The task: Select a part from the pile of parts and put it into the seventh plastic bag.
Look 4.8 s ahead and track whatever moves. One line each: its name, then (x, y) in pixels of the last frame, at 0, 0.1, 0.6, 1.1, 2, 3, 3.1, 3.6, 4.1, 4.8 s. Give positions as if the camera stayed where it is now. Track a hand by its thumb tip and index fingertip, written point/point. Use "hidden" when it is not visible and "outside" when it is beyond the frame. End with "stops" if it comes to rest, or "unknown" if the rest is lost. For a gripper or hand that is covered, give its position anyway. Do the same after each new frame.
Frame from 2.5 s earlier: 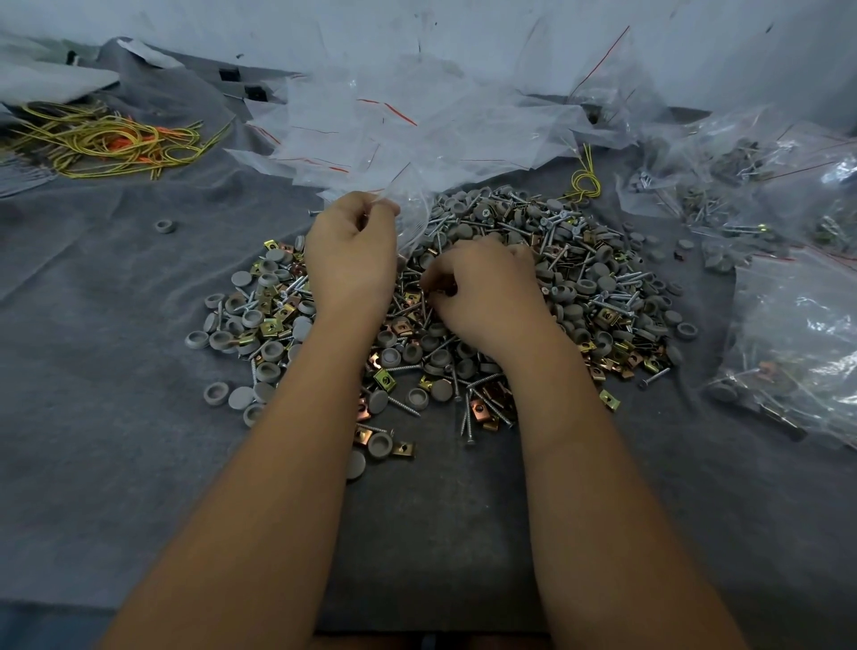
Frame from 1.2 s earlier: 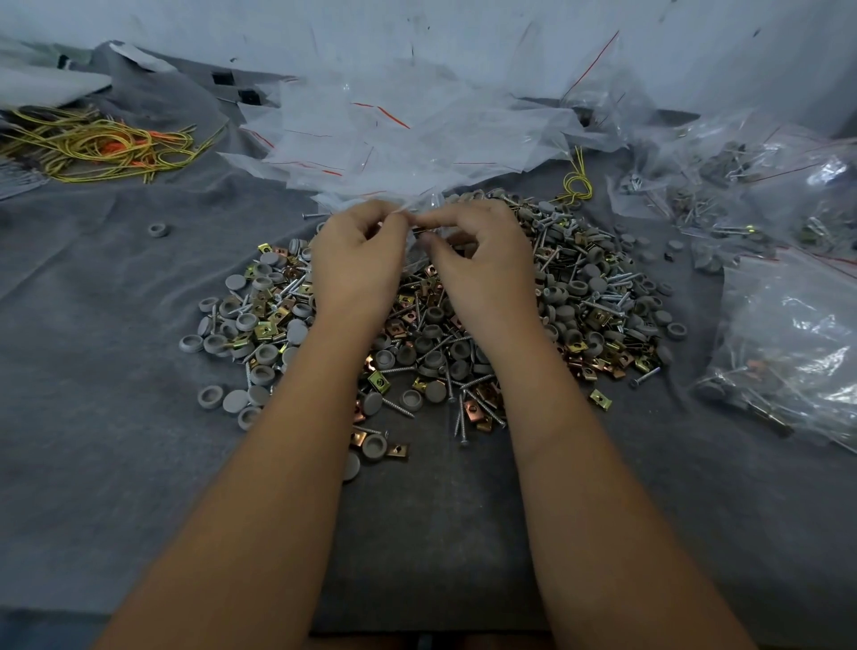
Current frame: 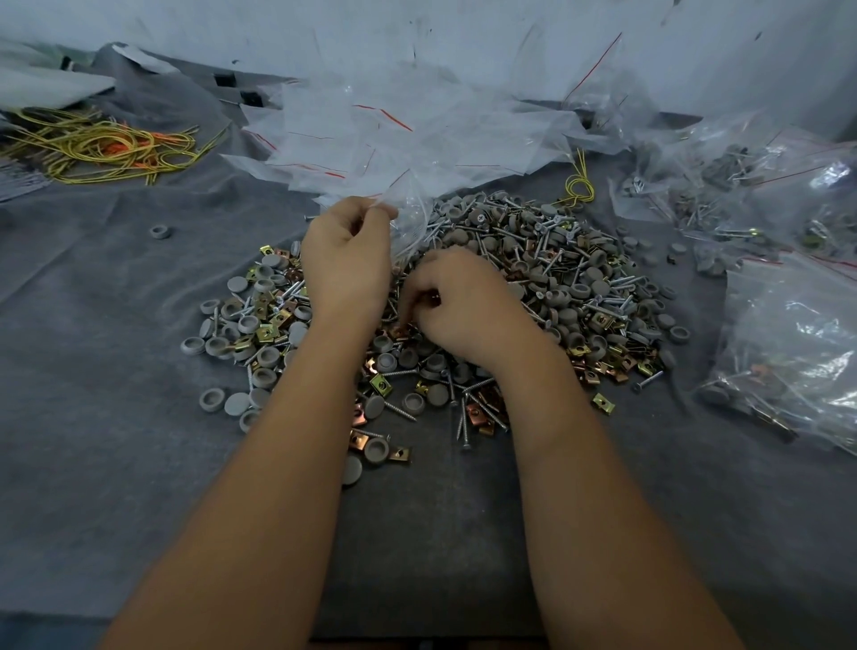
clear zip bag with red stripe: (403, 218) (403, 218) (405, 219) (406, 220) (408, 220) (415, 227) (415, 227) (421, 230) (401, 217) (403, 218)
left hand: (375, 216)/(400, 210) (374, 214)/(398, 210) (379, 216)/(403, 214) (379, 216)/(403, 214) (381, 216)/(404, 214) (396, 213)/(415, 221) (397, 213)/(417, 221) (395, 216)/(418, 223) (374, 212)/(399, 210) (379, 213)/(402, 211)
right hand: (423, 306)/(389, 321) (415, 316)/(388, 327) (395, 313)/(395, 319) (392, 321)/(394, 323) (414, 322)/(399, 314) (430, 232)/(423, 213) (430, 232)/(420, 212) (449, 220)/(435, 205) (431, 280)/(396, 282) (378, 327)/(389, 321)

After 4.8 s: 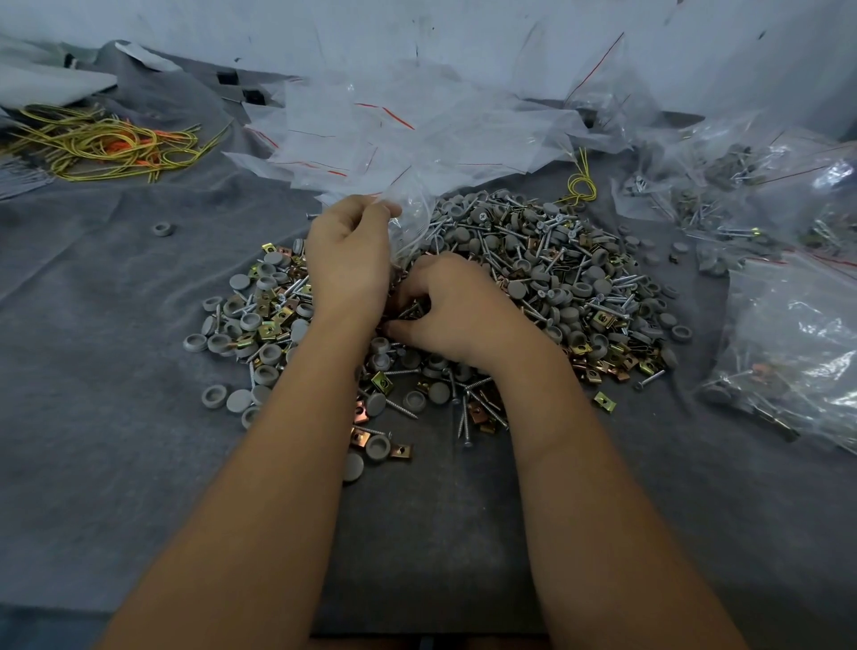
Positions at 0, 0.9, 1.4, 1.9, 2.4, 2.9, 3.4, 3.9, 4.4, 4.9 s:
clear zip bag with red stripe: (404, 216) (407, 216) (420, 231) (424, 230) (411, 218) (405, 215) (405, 216) (431, 231) (430, 232) (412, 221)
left hand: (381, 211)/(404, 209) (379, 212)/(404, 210) (402, 219)/(425, 225) (405, 218)/(427, 223) (385, 215)/(407, 213) (381, 212)/(402, 212) (383, 212)/(405, 211) (412, 214)/(431, 227) (406, 213)/(432, 219) (379, 217)/(407, 213)
right hand: (379, 325)/(390, 319) (445, 241)/(435, 226) (444, 223)/(435, 208) (467, 233)/(429, 210) (444, 280)/(407, 286) (411, 313)/(385, 291) (435, 268)/(429, 254) (453, 226)/(455, 217) (458, 216)/(452, 202) (477, 273)/(441, 272)

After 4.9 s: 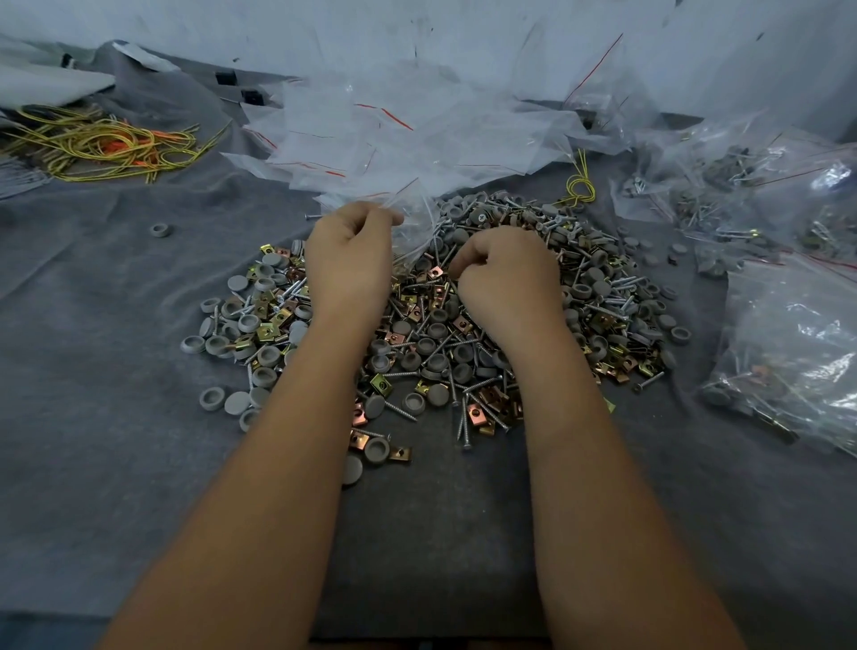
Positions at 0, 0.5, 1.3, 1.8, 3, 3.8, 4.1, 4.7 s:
silver screw: hidden hidden hidden (472, 226) (515, 203) hidden hidden hidden
right hand: (477, 275)/(440, 273) (414, 294)/(418, 265) (435, 287)/(429, 286) (470, 236)/(465, 221) (528, 216)/(512, 190) (492, 264)/(502, 254) (491, 265)/(503, 255) (483, 232)/(485, 219)

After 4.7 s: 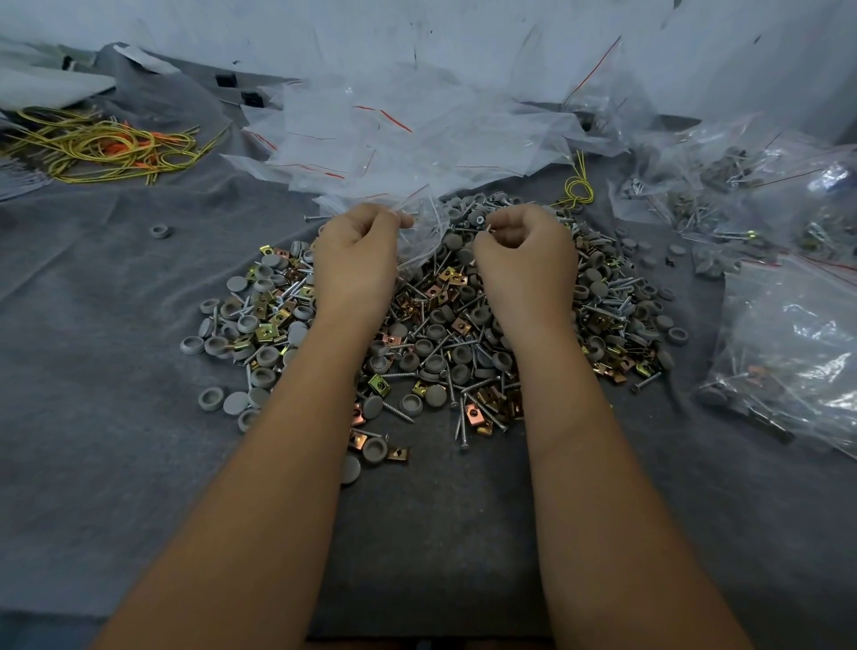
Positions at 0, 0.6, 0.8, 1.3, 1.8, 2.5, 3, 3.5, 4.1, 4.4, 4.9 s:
silver screw: (487, 230) (467, 225) (458, 219) (438, 224) hidden hidden hidden hidden hidden hidden hidden
silver screw: hidden hidden hidden hidden hidden hidden hidden (475, 257) (472, 216) hidden hidden
left hand: (388, 216)/(416, 221) (390, 220)/(418, 223) (389, 220)/(418, 222) (394, 215)/(421, 219) (387, 218)/(417, 221) (390, 219)/(418, 222) (392, 217)/(419, 221) (392, 219)/(421, 221) (401, 221)/(426, 227) (407, 219)/(430, 225) (394, 219)/(420, 222)
right hand: (481, 233)/(483, 220) (480, 210)/(480, 202) (479, 216)/(473, 204) (447, 219)/(438, 204) (523, 232)/(498, 208) (468, 258)/(465, 257) (463, 254)/(464, 254) (477, 259)/(481, 251) (458, 218)/(454, 206) (436, 240)/(430, 232) (503, 204)/(490, 195)

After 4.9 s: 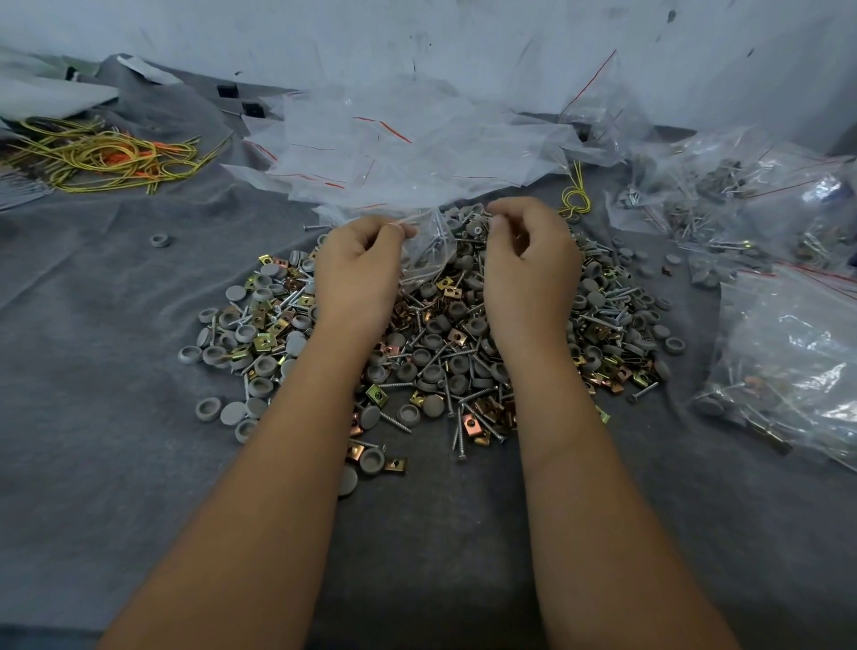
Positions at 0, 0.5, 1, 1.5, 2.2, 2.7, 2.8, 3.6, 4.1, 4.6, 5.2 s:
silver screw: hidden hidden hidden hidden (464, 240) (436, 247) hidden hidden hidden hidden hidden
left hand: (392, 230)/(419, 232) (387, 227)/(416, 230) (389, 227)/(416, 231) (390, 229)/(418, 233) (393, 228)/(418, 234) (408, 227)/(434, 227) (414, 226)/(439, 220) (380, 222)/(408, 218) stops
right hand: (500, 215)/(488, 206) (494, 262)/(467, 246) (464, 278)/(450, 258) (471, 277)/(464, 270) (479, 241)/(468, 237) (445, 257)/(434, 234) (442, 260)/(434, 240) (522, 241)/(495, 215) (490, 270)/(485, 239) (475, 270)/(485, 256) (469, 282)/(479, 279)

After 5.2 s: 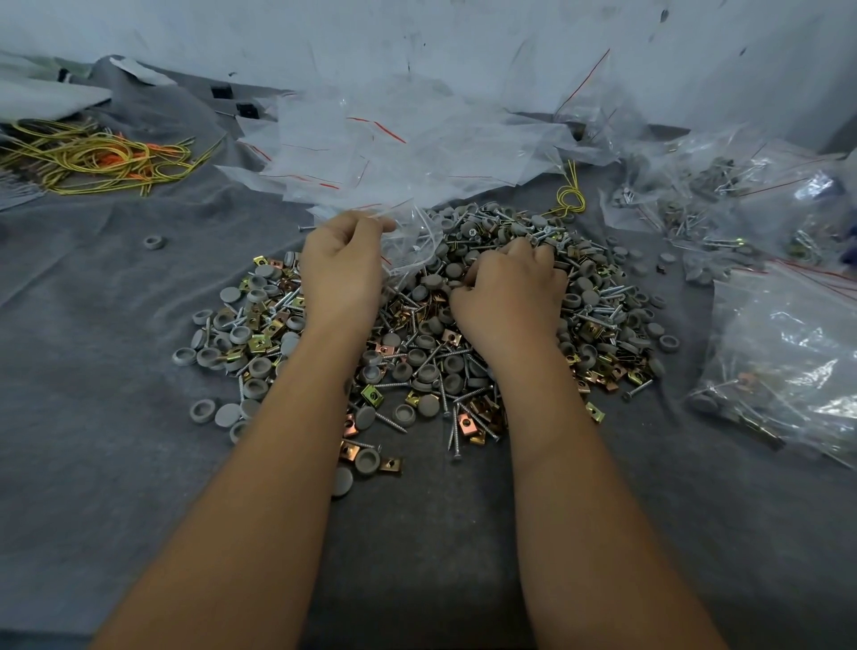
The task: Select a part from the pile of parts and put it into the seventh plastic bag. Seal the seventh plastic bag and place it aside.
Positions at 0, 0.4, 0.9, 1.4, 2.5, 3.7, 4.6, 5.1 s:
clear zip bag with red stripe: (407, 241) (409, 242) (409, 243) (420, 256) (424, 230) (439, 274) (431, 273) (441, 273)
silver screw: hidden hidden (475, 266) (458, 238) hidden hidden hidden hidden
left hand: (369, 223)/(398, 220) (370, 225)/(400, 221) (371, 227)/(399, 222) (402, 230)/(428, 236) (423, 212)/(443, 196) (408, 204)/(402, 196) (388, 199)/(396, 205) (403, 201)/(410, 206)
right hand: (463, 282)/(474, 279) (461, 284)/(468, 274) (461, 252)/(461, 255) (433, 244)/(438, 233) (497, 194)/(482, 166) (480, 211)/(481, 204) (474, 210)/(477, 207) (459, 214)/(467, 209)

